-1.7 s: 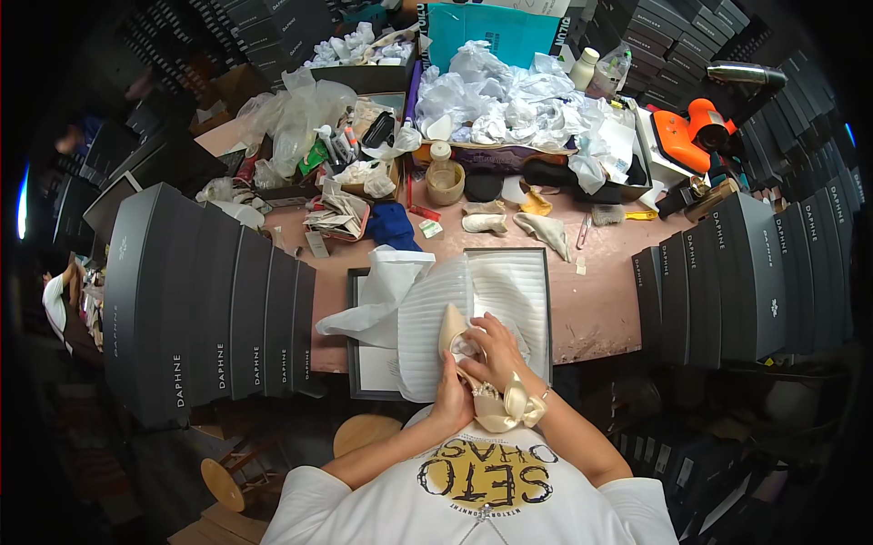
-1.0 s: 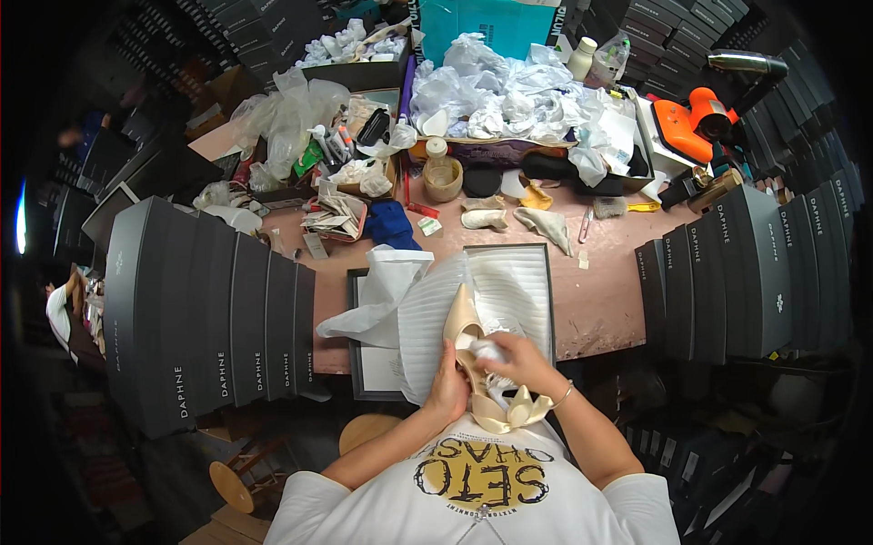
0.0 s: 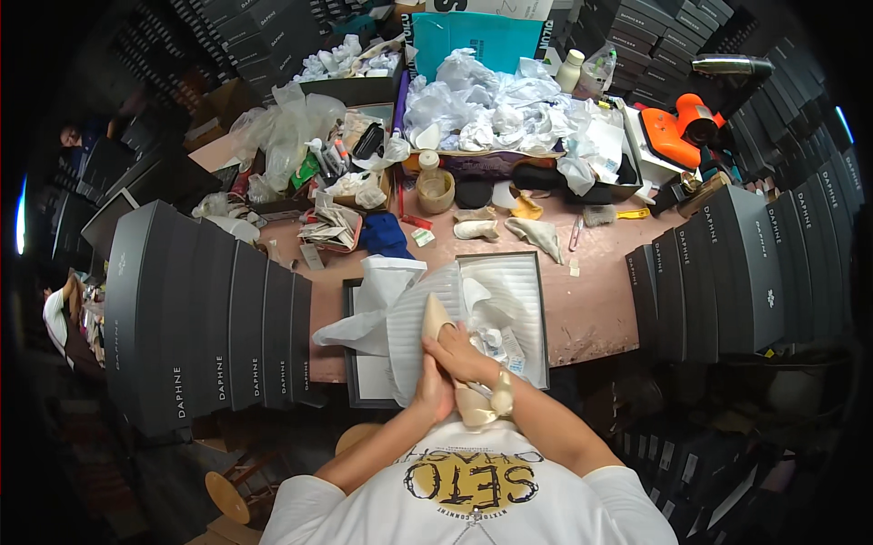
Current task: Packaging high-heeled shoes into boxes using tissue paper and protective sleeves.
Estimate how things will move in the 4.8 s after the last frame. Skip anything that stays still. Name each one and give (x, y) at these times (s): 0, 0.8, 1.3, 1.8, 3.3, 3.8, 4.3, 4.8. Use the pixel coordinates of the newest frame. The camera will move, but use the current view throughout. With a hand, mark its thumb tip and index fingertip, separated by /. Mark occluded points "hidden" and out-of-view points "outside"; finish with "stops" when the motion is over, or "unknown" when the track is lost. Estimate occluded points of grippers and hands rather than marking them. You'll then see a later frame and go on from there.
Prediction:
cream satin high-heeled shoe: (445, 347) (446, 355) (445, 372) (453, 369) (442, 360) (455, 355) (465, 358) (456, 347)
white toe-shaped insert: (462, 337) (492, 322) (492, 322) (465, 371) (436, 340) (448, 333) (450, 330) (452, 326)
left hand: (423, 342)/(454, 337) (425, 308)/(438, 309) (411, 318)/(442, 315) (421, 340)/(452, 340) (426, 336)/(454, 347) (444, 333)/(464, 341) (452, 336)/(464, 336) (441, 330)/(464, 337)
right hand: (423, 349)/(437, 337) (424, 372)/(430, 364) (505, 342)/(503, 346) (470, 379)/(477, 375) (481, 293)/(484, 304) (484, 287)/(485, 294) (464, 337)/(456, 304) (487, 333)/(489, 315)

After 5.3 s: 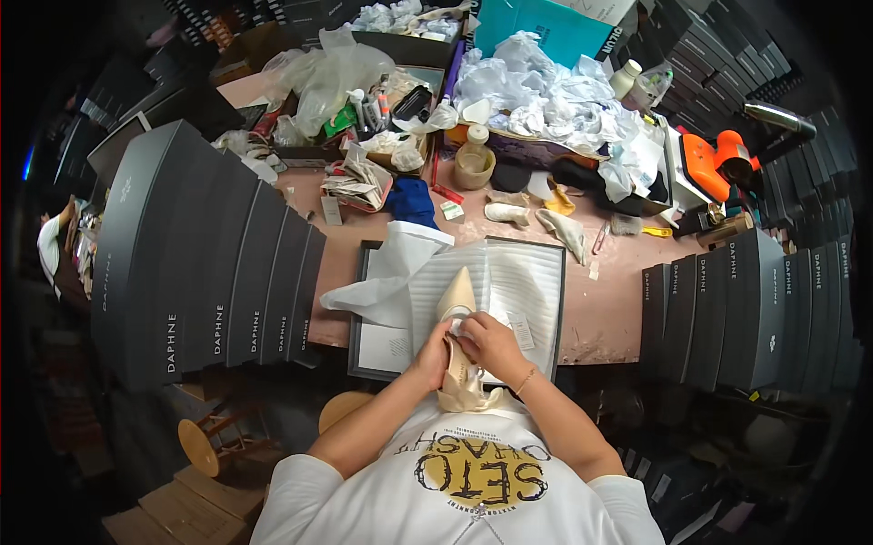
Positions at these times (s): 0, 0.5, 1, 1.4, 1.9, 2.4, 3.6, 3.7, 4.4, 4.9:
cream satin high-heeled shoe: (458, 347) (461, 349) (467, 349) (456, 345) (412, 301) stops
cream satin high-heeled shoe: hidden hidden hidden hidden hidden hidden (488, 333) (491, 331) (565, 283) (501, 349)
white fabric shoe sleeve: hidden hidden hidden hidden (508, 266) (519, 268) (478, 288) (471, 279) (516, 264) (535, 295)
ribbed white foam sheet: (486, 296) (486, 296) (486, 296) (486, 296) (500, 303) (518, 309) (594, 315) stops
translucent plastic shoe support: (460, 324) (461, 327) (468, 324) (457, 321) (409, 283) stops
left hand: (444, 316)/(469, 322) (449, 325)/(473, 332) (453, 322)/(473, 325) (443, 321)/(462, 335) (520, 331)/(492, 294) (522, 297)/(516, 273) (481, 294)/(488, 295) (477, 293)/(483, 292) (467, 247)/(487, 245) (513, 290)/(518, 303)
right hand: (464, 343)/(466, 332) (473, 348)/(473, 336) (471, 342)/(478, 331) (471, 330)/(488, 288) (563, 302)/(561, 298) (581, 301)/(575, 299) (542, 321)/(546, 322) (521, 348)/(525, 339) (573, 307)/(581, 290) (550, 333)/(550, 314)

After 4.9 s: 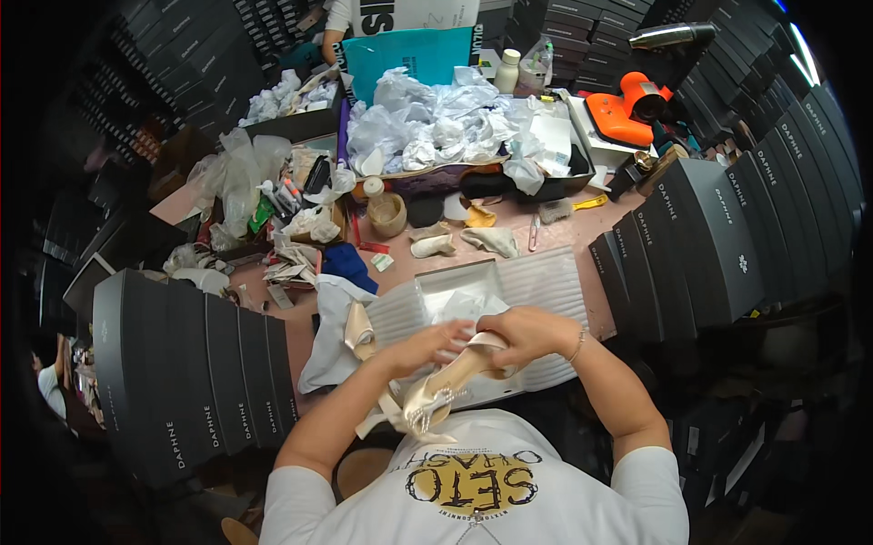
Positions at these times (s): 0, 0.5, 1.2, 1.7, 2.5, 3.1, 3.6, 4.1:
cream satin high-heeled shoe: (453, 377) (444, 382) (443, 385) (449, 386) (439, 382) (439, 387) (430, 373) (437, 382)
white toe-shaped insert: hidden hidden hidden hidden hidden (428, 355) (445, 300) (445, 300)
left hand: (449, 320)/(464, 328) (406, 357)/(446, 353) (408, 367)/(435, 361) (410, 367)/(435, 360) (399, 360)/(430, 354) (405, 363)/(435, 358) (393, 365)/(424, 351) (403, 325)/(409, 321)
right hand: (494, 349)/(492, 329) (447, 364)/(440, 348) (431, 380)/(440, 352) (435, 378)/(445, 356) (433, 367)/(433, 360) (436, 371)/(437, 366) (411, 378)/(403, 360) (398, 377)/(413, 366)

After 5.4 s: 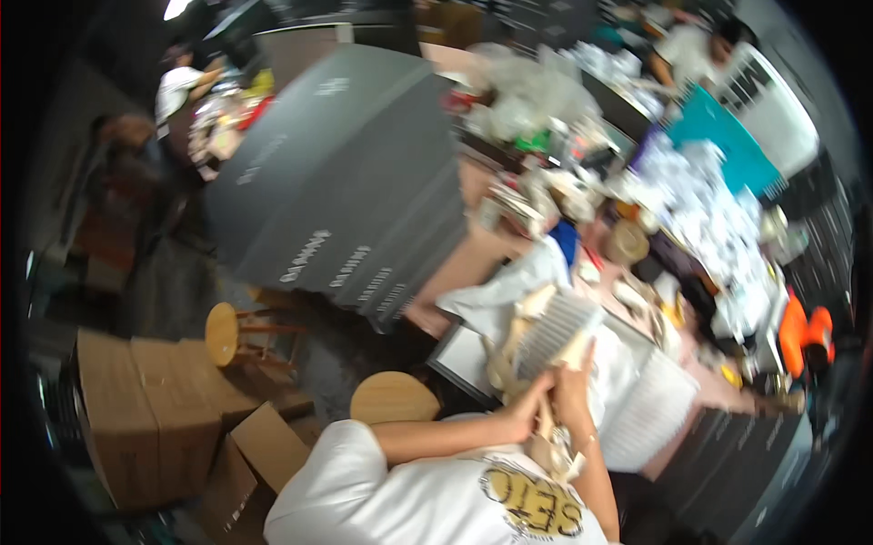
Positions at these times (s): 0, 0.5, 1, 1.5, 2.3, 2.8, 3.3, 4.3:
cream satin high-heeled shoe: (516, 343) (516, 343) (516, 343) (516, 343) (516, 343) (516, 343) (510, 333) (551, 370)
cream satin high-heeled shoe: (552, 409) (544, 394) (547, 406) (551, 407) (541, 392) (553, 406) (576, 383) (580, 401)
white toe-shaped insert: hidden (607, 344) (567, 377) (568, 381) (554, 366) hidden hidden hidden
translucent plastic shoe support: hidden hidden hidden hidden (576, 382) (570, 383) (589, 367) hidden
left hand: (547, 369)/(559, 374) (535, 349)/(557, 369) (546, 377)/(556, 383) (548, 375)/(562, 388) (535, 363)/(548, 373) (553, 377)/(563, 391) (512, 336)/(506, 317) (540, 362)/(551, 363)
right hand: (571, 363)/(575, 344) (594, 350)/(599, 342) (549, 389)/(557, 376) (561, 394)/(567, 379) (570, 387)/(582, 372) (560, 391)/(584, 375) (591, 379)/(618, 358) (561, 423)/(578, 398)

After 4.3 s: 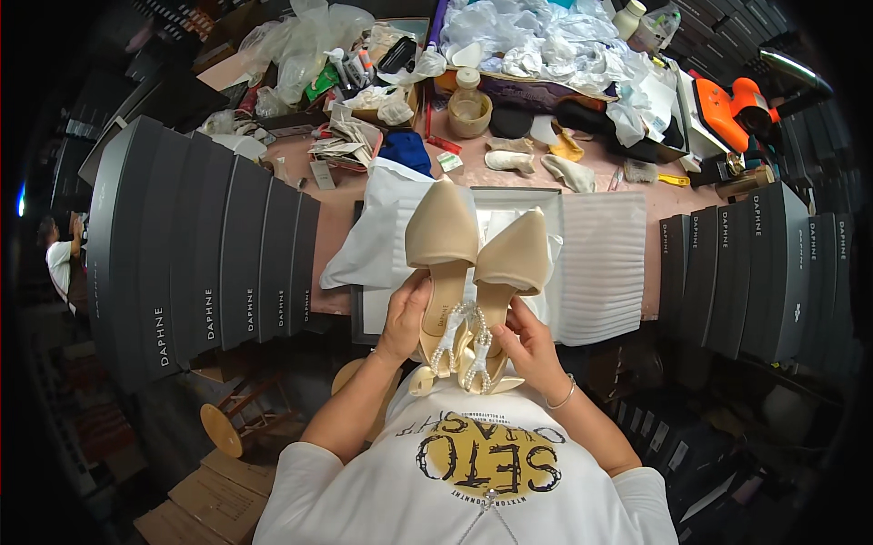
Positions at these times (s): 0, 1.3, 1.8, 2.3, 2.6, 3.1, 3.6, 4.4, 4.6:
cream satin high-heeled shoe: (443, 283) (434, 262) (474, 284) (483, 257) (484, 253) (497, 262) (464, 272) (452, 274) (452, 278)
cream satin high-heeled shoe: (501, 296) (556, 274) (530, 293) (538, 268) (573, 273) (621, 248) stops
left hand: (427, 282)/(445, 276) (410, 245)/(441, 246) (466, 263)/(487, 275) (478, 293)/(484, 282) (478, 291)/(478, 284) (484, 291)/(478, 280) (446, 246)/(480, 249) (447, 250)/(473, 254) (447, 272)/(457, 262)
right hand: (497, 327)/(502, 292) (566, 282)/(543, 273) (544, 274)/(520, 279) (534, 297)/(522, 293) (575, 277)/(565, 268) (577, 256)/(589, 215) (469, 358)/(470, 319) (477, 379)/(498, 337) (469, 356)/(464, 306)

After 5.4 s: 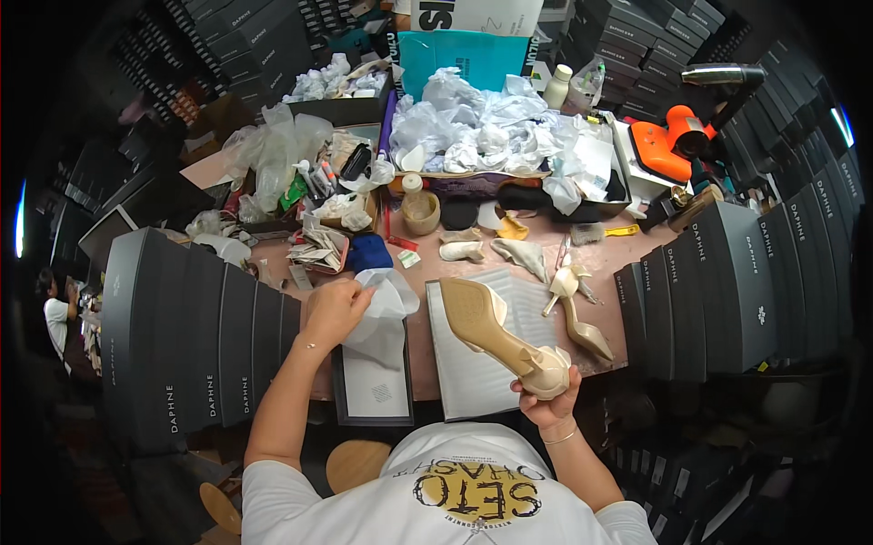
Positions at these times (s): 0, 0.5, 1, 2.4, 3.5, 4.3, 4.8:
cream satin high-heeled shoe: (506, 343) (446, 377) (447, 394) (584, 365) hidden hidden hidden
cream satin high-heeled shoe: (574, 313) (574, 313) (574, 313) (574, 313) (581, 321) (540, 360) (584, 345)
white fabric shoe sleeve: (381, 311) (363, 313) (436, 310) (593, 361) (617, 324) stops
left hand: (369, 293)/(359, 298) (383, 369)/(404, 331) (391, 329)/(389, 321) (544, 398)/(553, 352) (585, 319)/(581, 323) (458, 396)/(464, 379) (524, 321)/(520, 298)
right hand: (581, 364)/(531, 349) (512, 380)/(466, 374) (498, 410)/(469, 396) (605, 419)/(594, 392) (597, 384)/(568, 340) (549, 422)/(539, 394) (591, 403)/(586, 374)

